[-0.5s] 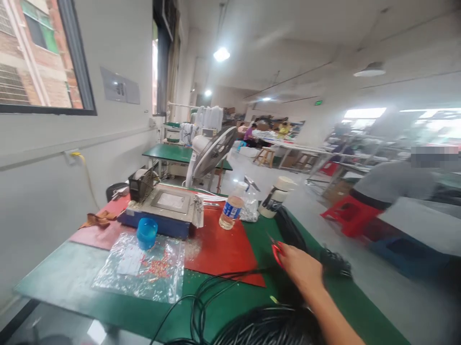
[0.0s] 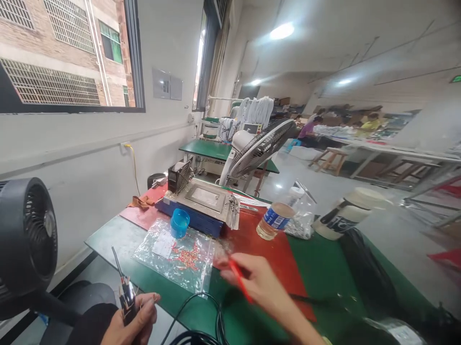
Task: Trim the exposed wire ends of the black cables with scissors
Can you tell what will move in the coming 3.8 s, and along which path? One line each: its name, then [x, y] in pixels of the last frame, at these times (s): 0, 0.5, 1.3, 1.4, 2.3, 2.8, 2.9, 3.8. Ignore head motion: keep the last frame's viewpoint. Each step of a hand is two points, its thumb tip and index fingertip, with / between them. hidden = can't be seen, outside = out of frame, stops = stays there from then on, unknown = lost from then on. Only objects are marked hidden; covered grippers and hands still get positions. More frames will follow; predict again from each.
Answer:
red-handled scissors: [237, 273] [196, 282] [190, 295] [190, 294] [180, 278] [183, 283] [184, 285] [185, 293]
bunch of black cables: [128, 305] [152, 299] [155, 279] [156, 278] [144, 294] [150, 295] [150, 297] [151, 304]
left hand: [154, 295]/[157, 305] [174, 293]/[171, 307] [175, 272]/[170, 284] [176, 272]/[171, 283] [164, 291]/[165, 301] [169, 292]/[171, 298] [169, 295]/[172, 298] [170, 304]/[170, 313]
right hand: [224, 271]/[223, 271] [181, 288]/[178, 293] [183, 305]/[202, 303] [185, 304]/[203, 303] [166, 277]/[170, 294] [170, 283]/[175, 303] [171, 284]/[175, 305] [173, 297]/[175, 314]

